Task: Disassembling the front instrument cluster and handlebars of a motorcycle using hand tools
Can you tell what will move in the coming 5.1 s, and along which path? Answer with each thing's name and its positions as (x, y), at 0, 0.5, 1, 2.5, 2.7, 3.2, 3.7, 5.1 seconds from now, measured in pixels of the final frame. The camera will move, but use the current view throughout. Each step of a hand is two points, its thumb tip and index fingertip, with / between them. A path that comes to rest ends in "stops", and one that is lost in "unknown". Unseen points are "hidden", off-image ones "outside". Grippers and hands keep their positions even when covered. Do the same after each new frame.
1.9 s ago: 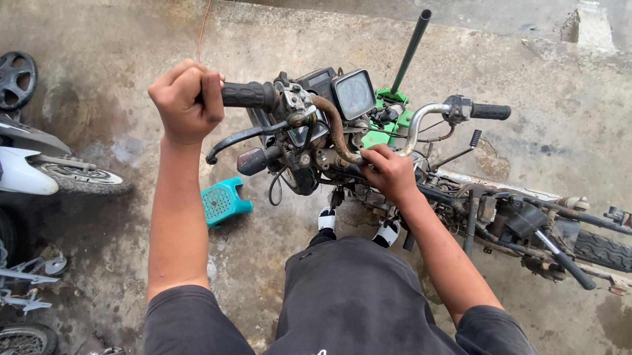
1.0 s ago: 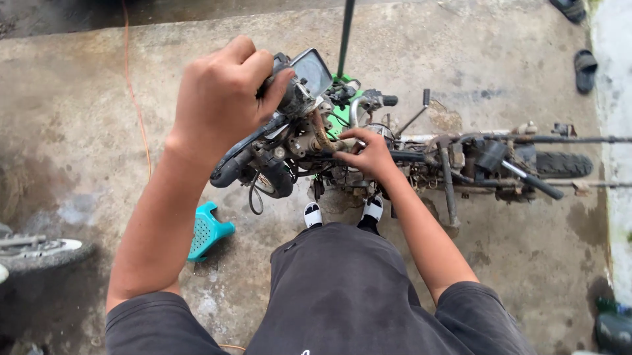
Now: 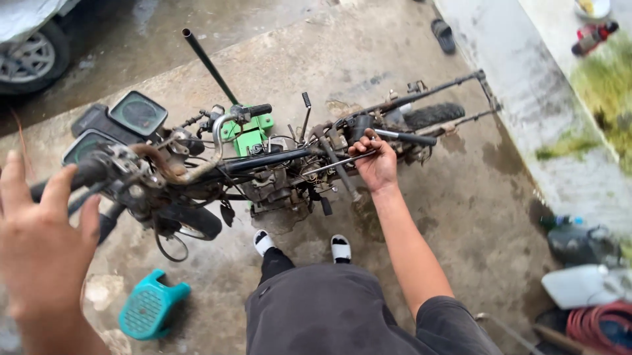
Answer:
long silver hex key: (339, 164) (259, 206) outside outside outside outside outside outside
left hand: (97, 198)/(78, 170) (237, 242)/(241, 243) outside outside outside outside outside outside
right hand: (370, 143)/(367, 132) (267, 175)/(252, 168) (173, 336)/(160, 336) outside outside outside outside outside

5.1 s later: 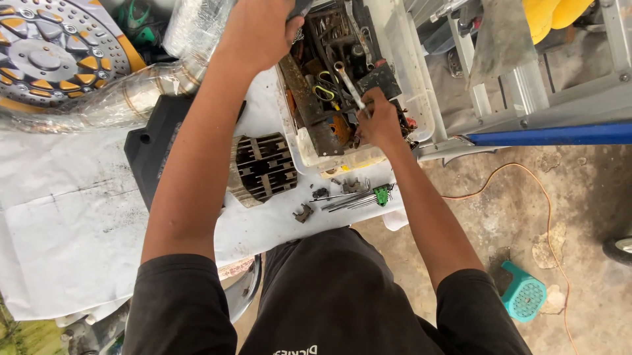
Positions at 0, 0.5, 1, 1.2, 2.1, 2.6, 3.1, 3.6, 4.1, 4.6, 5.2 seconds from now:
dusty black plastic cover: (299, 8) (297, 7) outside outside outside (324, 21) (321, 61) (308, 33) (309, 28) (318, 31) (310, 25)
yellow-handled scissors: (328, 93) (328, 88) (321, 73) (330, 79) (330, 79) (330, 79) (330, 79) (330, 79) (330, 79) (330, 79) (333, 59)
flat rusty metal plate: (308, 108) (308, 108) (308, 108) (313, 123) (321, 89) (331, 113) (326, 129) (326, 129) (310, 101) (315, 116) (315, 83)
orange and grey grinding disc: (341, 128) (341, 128) (341, 128) (341, 128) (341, 128) (341, 128) (341, 128) (341, 128) (341, 128) (337, 131) (322, 88)
drill bit set in black holder: hidden hidden (393, 115) (393, 115) (393, 115) (393, 115) (393, 114) (404, 107) stops
perforated metal bracket: hidden hidden hidden hidden (310, 98) hidden hidden hidden hidden hidden (310, 74)
left hand: (297, 18)/(290, 12) (297, 8)/(288, 9) (300, 4)/outside (296, 8)/(283, 16) (297, 19)/(283, 20) (327, 77)/(314, 77) (300, 130)/(304, 121) (289, 93)/(288, 82) (286, 88)/(285, 77) (295, 91)/(295, 82) (282, 80)/(277, 79)
right hand: (362, 115)/(362, 104) (344, 117)/(335, 94) (315, 101)/(311, 95) (296, 109)/(281, 80) (321, 90)/(315, 88) (331, 146)/(339, 132) (384, 133)/(403, 104) (339, 123)/(365, 107) (309, 143)/(311, 113) (340, 139)/(350, 124) (325, 71)/(330, 73)

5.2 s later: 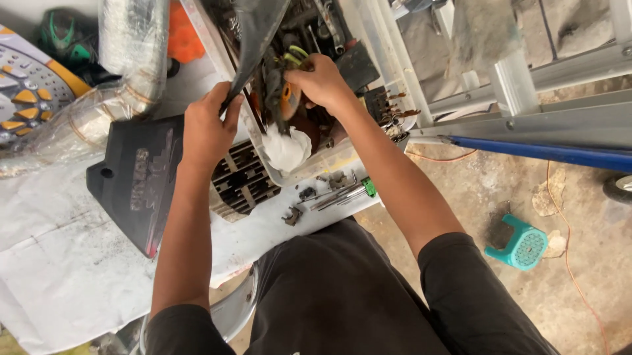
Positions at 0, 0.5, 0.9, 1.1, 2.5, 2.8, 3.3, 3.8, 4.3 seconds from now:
dusty black plastic cover: (259, 32) (270, 30) (273, 33) (274, 30) (259, 29) stops
orange and grey grinding disc: (288, 97) (317, 56) (300, 89) (305, 81) hidden hidden hidden hidden hidden
crumpled white rag: (286, 148) (286, 148) (287, 154) (298, 153) (327, 126) (339, 129) (351, 133) (352, 135) (338, 140)
perforated metal bracket: (272, 84) hidden hidden hidden (317, 61) (327, 60) (326, 57) (322, 60) (311, 61)
rusty metal rod tool: hidden hidden hidden hidden hidden (250, 96) (230, 82) (270, 121) (240, 97)
left hand: (240, 100)/(233, 99) (249, 103)/(239, 72) (247, 99)/(246, 78) (246, 96)/(243, 78) (285, 121)/(289, 121) (291, 97)/(294, 76) (284, 91)/(293, 74) (267, 127)/(275, 112) (243, 102)/(243, 97)
right hand: (287, 79)/(294, 79) (331, 53)/(343, 47) (277, 141)/(293, 106) (297, 136)/(287, 102) (316, 105)/(324, 84) (325, 108)/(327, 85) (331, 114)/(328, 87) stops

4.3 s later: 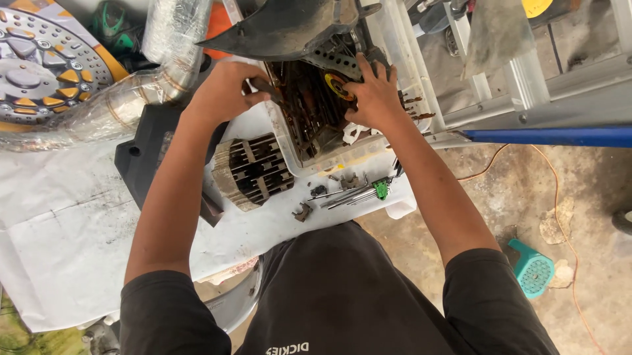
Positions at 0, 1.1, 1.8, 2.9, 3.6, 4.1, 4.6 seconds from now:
crumpled white rag: (354, 131) (375, 116) stops
perforated metal bracket: (334, 59) (307, 40) stops
left hand: (268, 93)/(269, 88) (271, 57)/(265, 42) (268, 60)/(264, 49) (290, 75)/(287, 59) (286, 75)/(282, 56) (276, 74)/(273, 54) (278, 76)/(273, 52)
right hand: (346, 117)/(345, 90) (299, 104)/(294, 81) (332, 125)/(314, 110) (342, 148)/(341, 151) (317, 123)/(318, 111) (306, 107)/(304, 89) (298, 91)/(303, 82)

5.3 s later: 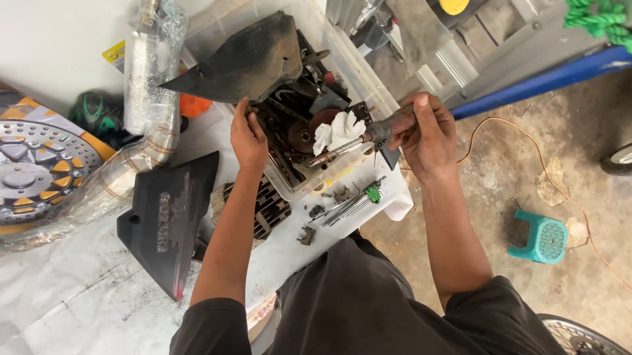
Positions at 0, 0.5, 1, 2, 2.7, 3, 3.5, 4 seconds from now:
dark-handled screwdriver: (373, 135) (407, 173) (496, 266) outside outside outside outside outside
left hand: (250, 116)/(244, 99) (284, 122)/(273, 102) (494, 249)/(506, 238) outside outside outside outside outside
right hand: (424, 98)/(408, 105) (459, 147)/(434, 159) (534, 282)/(510, 285) outside outside outside outside outside

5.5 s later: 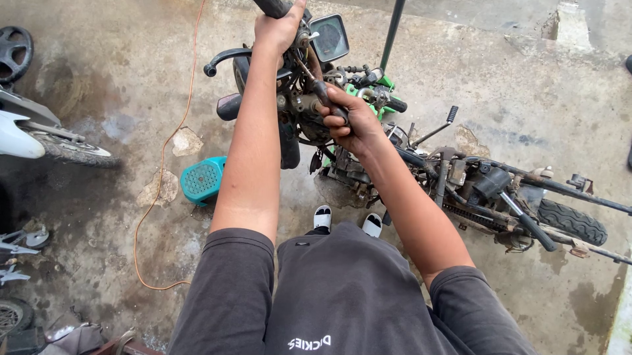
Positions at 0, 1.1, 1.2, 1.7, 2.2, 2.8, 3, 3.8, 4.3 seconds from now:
rusty motorcycle handlebar: (321, 94) (321, 91) (321, 92) (323, 90) (317, 89) (307, 95) (305, 99) stops
left hand: (303, 1)/(297, 16) (306, 9)/(301, 18) (304, 12)/(300, 20) (307, 6)/(297, 17) (263, 36)/(260, 18) (303, 32)/(296, 12) (302, 36)/(298, 15) (302, 38)/(301, 20) (302, 38)/(301, 21)
right hand: (327, 93)/(322, 85) (324, 90)/(312, 80) (320, 90)/(309, 78) (329, 101)/(323, 81) (340, 96)/(332, 97) (316, 106)/(310, 85) (318, 98)/(324, 78) (332, 106)/(341, 104) (310, 102)/(331, 92)

